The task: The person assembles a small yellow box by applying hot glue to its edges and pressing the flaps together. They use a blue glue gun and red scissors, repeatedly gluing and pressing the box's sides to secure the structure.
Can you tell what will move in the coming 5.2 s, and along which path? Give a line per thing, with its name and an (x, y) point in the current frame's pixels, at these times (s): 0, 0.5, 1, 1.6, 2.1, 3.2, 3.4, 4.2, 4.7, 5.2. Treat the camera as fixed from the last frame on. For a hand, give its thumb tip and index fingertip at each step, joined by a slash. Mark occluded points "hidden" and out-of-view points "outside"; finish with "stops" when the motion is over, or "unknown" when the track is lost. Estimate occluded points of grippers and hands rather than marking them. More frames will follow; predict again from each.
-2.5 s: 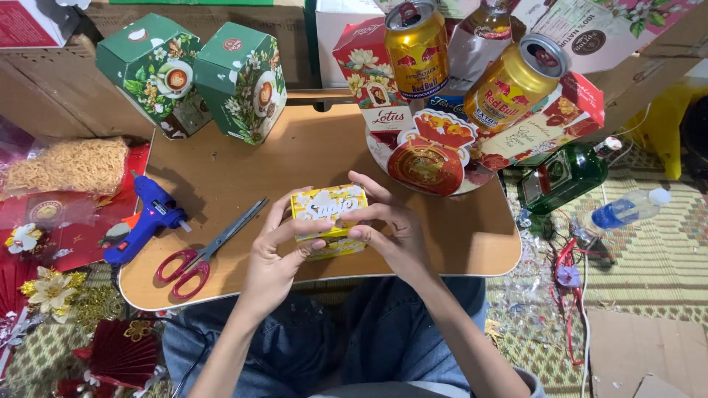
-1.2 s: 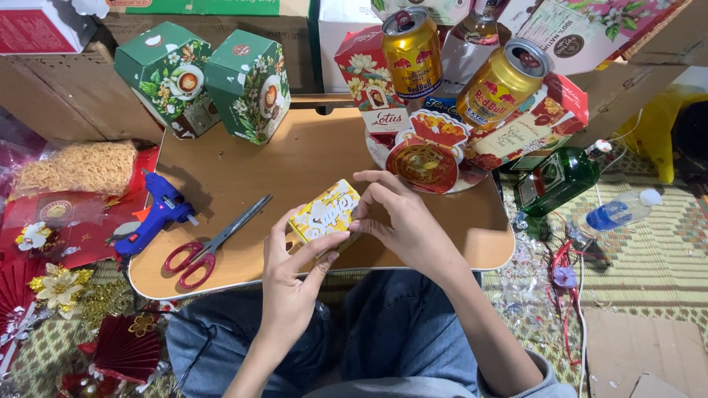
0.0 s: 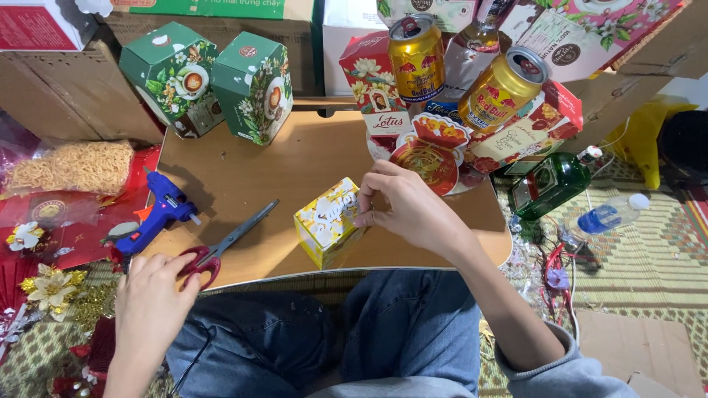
red-handled scissors: (217, 251) (197, 252) (248, 273) (278, 262) (283, 268) (300, 270) (300, 270) (299, 269) (302, 273) (230, 242)
left hand: (195, 277)/(188, 261) (189, 290)/(184, 297) (219, 317)/(210, 276) (243, 289)/(234, 278) (249, 296)/(238, 292) (268, 299)/(245, 289) (268, 299)/(250, 287) (263, 295)/(244, 295) (268, 293)/(249, 293) (211, 264)/(195, 254)
right hand: (361, 223)/(368, 211) (360, 222)/(357, 209) (371, 201)/(360, 200) (364, 208)/(359, 203) (366, 207)/(359, 203) (358, 208)/(356, 205) (359, 209)/(355, 206) (362, 206)/(362, 204) (369, 194)/(366, 196) (525, 204)/(514, 195)

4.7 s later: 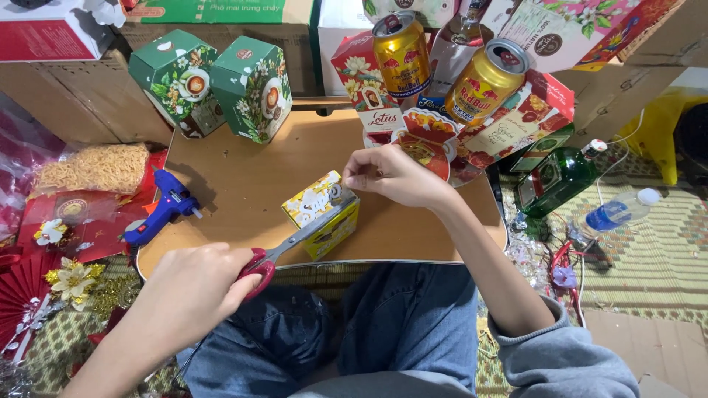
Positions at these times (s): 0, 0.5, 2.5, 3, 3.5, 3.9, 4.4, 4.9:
small yellow box: (321, 214) (321, 214) (343, 189) (345, 188) (344, 187) (341, 192) (334, 199) (331, 201)
red-handled scissors: (274, 253) (213, 226) (227, 229) stops
left hand: (254, 278)/(237, 278) (203, 251)/(190, 243) (342, 200)/(348, 155) (344, 197)/(350, 153) (343, 188)/(332, 150) (343, 197)/(346, 156) (277, 174)/(278, 151) (167, 229)/(140, 193)
right hand: (352, 184)/(349, 186) (510, 193)/(500, 185) unknown

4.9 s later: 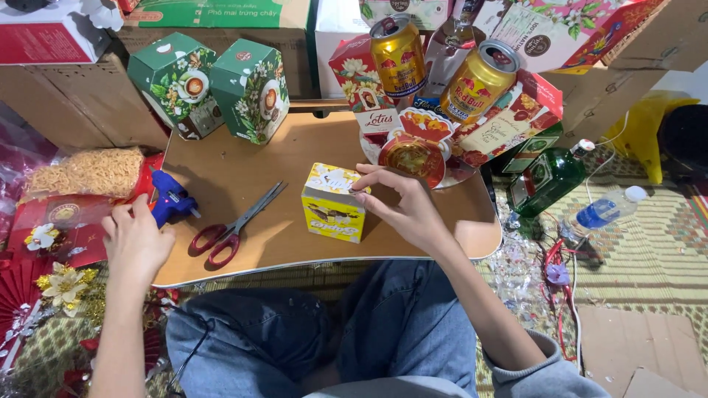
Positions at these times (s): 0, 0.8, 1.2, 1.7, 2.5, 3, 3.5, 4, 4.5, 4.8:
blue glue gun: (168, 202) (225, 228) (287, 232) (304, 223) (301, 222) (287, 222) (286, 227) (290, 228) (286, 226) (286, 219)
left hand: (166, 232)/(139, 196) (234, 250)/(245, 246) (296, 254)/(290, 268) (307, 241)/(299, 265) (308, 236)/(293, 266) (295, 238)/(284, 265) (290, 247)/(281, 267) (293, 253)/(285, 267) (292, 249)/(279, 270) (295, 236)/(280, 267)
right hand: (360, 202)/(356, 192) (366, 195)/(370, 194) (370, 197)/(368, 194) (367, 196)/(364, 190) (365, 196)/(363, 192) (366, 193)/(363, 192) (364, 201)/(362, 195) (363, 201)/(361, 196) (364, 193)/(363, 191) (359, 205)/(359, 191)

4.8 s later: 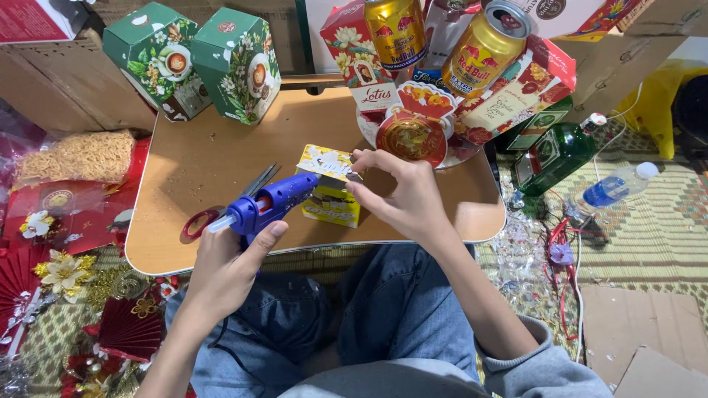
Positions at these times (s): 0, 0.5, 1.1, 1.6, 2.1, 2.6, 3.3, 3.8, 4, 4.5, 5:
blue glue gun: (268, 205) (260, 203) (267, 205) (248, 202) (239, 202) (177, 208) (161, 227) stops
left hand: (282, 221)/(269, 255) (274, 218)/(254, 256) (284, 226)/(264, 252) (262, 219)/(251, 249) (256, 220)/(244, 248) (191, 236)/(145, 210) (225, 208)/(218, 170) (335, 218)/(322, 162) (337, 221)/(322, 164) (335, 221)/(322, 163) (330, 218)/(322, 165)
right hand: (352, 187)/(351, 171) (347, 183)/(347, 171) (344, 173)/(340, 172) (343, 178)/(335, 172) (341, 183)/(323, 171) (323, 202)/(299, 179) (345, 205)/(332, 170) (344, 217)/(328, 171) (344, 215)/(326, 172) (343, 217)/(327, 171) (346, 216)/(332, 177)

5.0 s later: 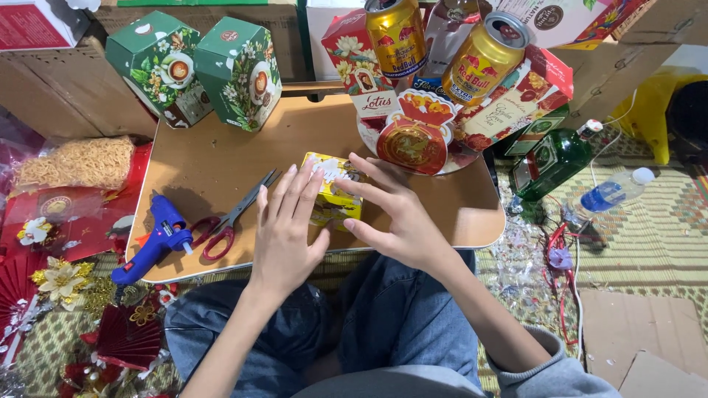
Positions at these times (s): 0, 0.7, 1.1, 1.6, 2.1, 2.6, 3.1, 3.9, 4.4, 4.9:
left hand: (331, 225)/(324, 172) (326, 215)/(319, 169) (325, 217)/(321, 169) (323, 217)/(320, 168) (322, 219)/(319, 170) (359, 217)/(354, 179) (369, 216)/(373, 210) (368, 216)/(370, 209) (353, 212)/(346, 223) (358, 222)/(363, 188)
right hand: (348, 224)/(334, 185) (352, 227)/(339, 186) (359, 205)/(343, 184) (375, 211)/(350, 193) (382, 197)/(375, 195) (440, 171)/(363, 193) (429, 184)/(344, 200) (433, 193)/(341, 201) (373, 217)/(375, 156) (366, 223)/(365, 149)

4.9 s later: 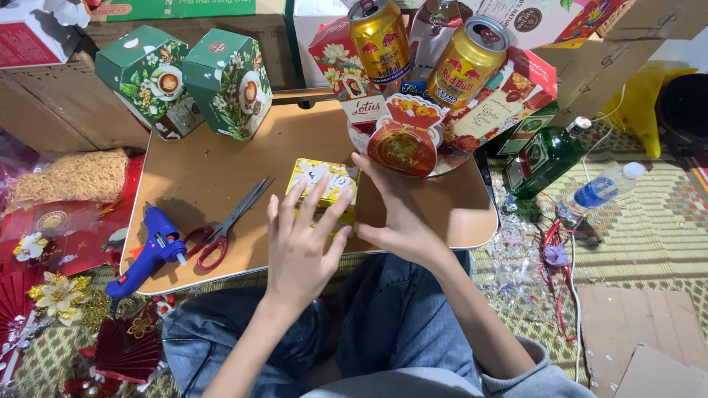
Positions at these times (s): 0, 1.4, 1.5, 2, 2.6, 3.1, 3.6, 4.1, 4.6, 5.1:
small yellow box: (324, 193) (322, 207) (323, 207) (315, 183) (315, 176) stops
blue glue gun: (156, 248) (156, 248) (156, 248) (152, 244) (230, 241) (266, 236) (265, 234) (260, 230) stops
left hand: (348, 226)/(352, 192) (175, 234)/(149, 205) (160, 254)/(107, 225) (155, 268)/(137, 244) (260, 268)/(238, 241) (280, 268)/(266, 239) (289, 263)/(267, 245) stops
right hand: (357, 226)/(353, 153) (349, 234)/(340, 146) (349, 231)/(337, 140) (321, 206)/(323, 155) (324, 200)/(335, 139) (314, 200)/(334, 138) (315, 200)/(334, 138) (326, 187)/(313, 128) (321, 179)/(311, 119) (317, 179)/(322, 144)

